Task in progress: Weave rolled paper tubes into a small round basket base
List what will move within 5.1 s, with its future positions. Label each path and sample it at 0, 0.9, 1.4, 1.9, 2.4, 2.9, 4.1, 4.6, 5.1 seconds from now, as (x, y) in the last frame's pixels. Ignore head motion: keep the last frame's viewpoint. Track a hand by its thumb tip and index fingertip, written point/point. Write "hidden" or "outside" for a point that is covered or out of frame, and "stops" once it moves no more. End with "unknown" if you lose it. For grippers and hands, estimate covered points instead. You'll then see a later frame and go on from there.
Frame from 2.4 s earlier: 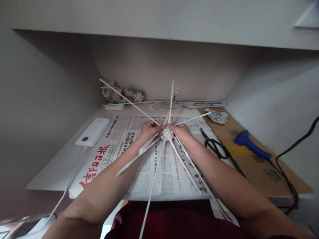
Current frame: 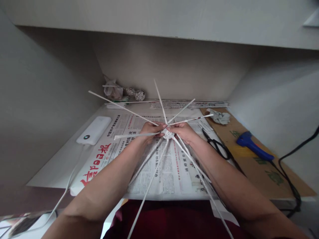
right hand: (165, 130)/(168, 128) (167, 124)/(168, 126) (168, 123)/(172, 125) (167, 125)/(170, 126) (166, 126)/(171, 127) (164, 130)/(169, 130) (167, 121)/(168, 125) stops

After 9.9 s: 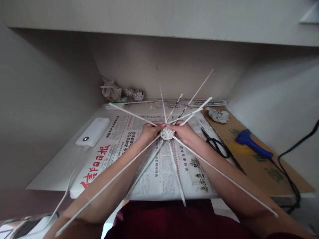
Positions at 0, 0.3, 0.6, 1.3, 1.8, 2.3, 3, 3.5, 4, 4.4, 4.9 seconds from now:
woven paper-tube basket base with long spokes: (167, 133) (168, 134) (170, 134) (169, 136) (170, 135) (170, 136) (168, 133) (164, 126) (167, 127) (167, 128) (165, 124)
left hand: (168, 125)/(165, 124) (168, 125)/(165, 125) (169, 126)/(165, 126) (168, 123)/(162, 125) (166, 124)/(161, 126) (170, 128)/(165, 129) (167, 126)/(161, 127) (160, 122)/(156, 122) (162, 123)/(158, 125) (163, 124)/(160, 124) (160, 120)/(158, 120)
right hand: (166, 125)/(173, 126) (166, 125)/(171, 126) (167, 124)/(168, 123) (165, 127)/(166, 126) (166, 123)/(169, 125) (166, 124)/(168, 126) (169, 117)/(168, 121) (170, 131)/(166, 129) (161, 129)/(164, 126) (166, 121)/(169, 126) (170, 134)/(165, 127)

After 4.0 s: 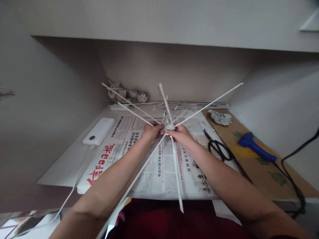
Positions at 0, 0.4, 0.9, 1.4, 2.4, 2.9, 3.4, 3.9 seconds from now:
woven paper-tube basket base with long spokes: (169, 128) (170, 130) (168, 126) (170, 131) (171, 133) stops
left hand: (165, 124)/(161, 126) (166, 125)/(163, 125) (163, 121)/(161, 121) (167, 125)/(165, 124) (169, 126)/(167, 126) (170, 127)/(168, 128) (169, 127)/(168, 126) (169, 126)/(169, 124)
right hand: (164, 130)/(167, 127) (169, 123)/(172, 127) (172, 135)/(168, 128) (169, 123)/(170, 126) stops

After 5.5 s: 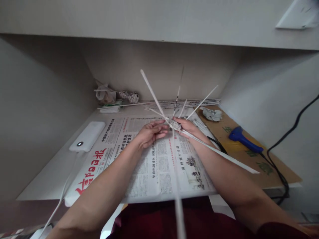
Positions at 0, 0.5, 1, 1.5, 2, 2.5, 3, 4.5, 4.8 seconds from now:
woven paper-tube basket base with long spokes: (175, 125) (169, 133) (169, 131) (169, 132) (168, 132) (167, 130) (167, 132) (165, 136) (166, 134)
left hand: (163, 129)/(165, 122) (165, 129)/(163, 127) (164, 131)/(162, 126) (164, 132)/(162, 124) (166, 129)/(163, 126) (164, 126)/(161, 123) (165, 127)/(162, 125) (162, 124)/(158, 126) (161, 123)/(157, 126)
right hand: (170, 117)/(171, 122) (164, 124)/(166, 126) (165, 123)/(166, 124) (164, 124)/(165, 126) (164, 124)/(165, 125) (163, 122)/(167, 127) (163, 124)/(166, 127) (161, 127)/(163, 128) (163, 124)/(163, 125)

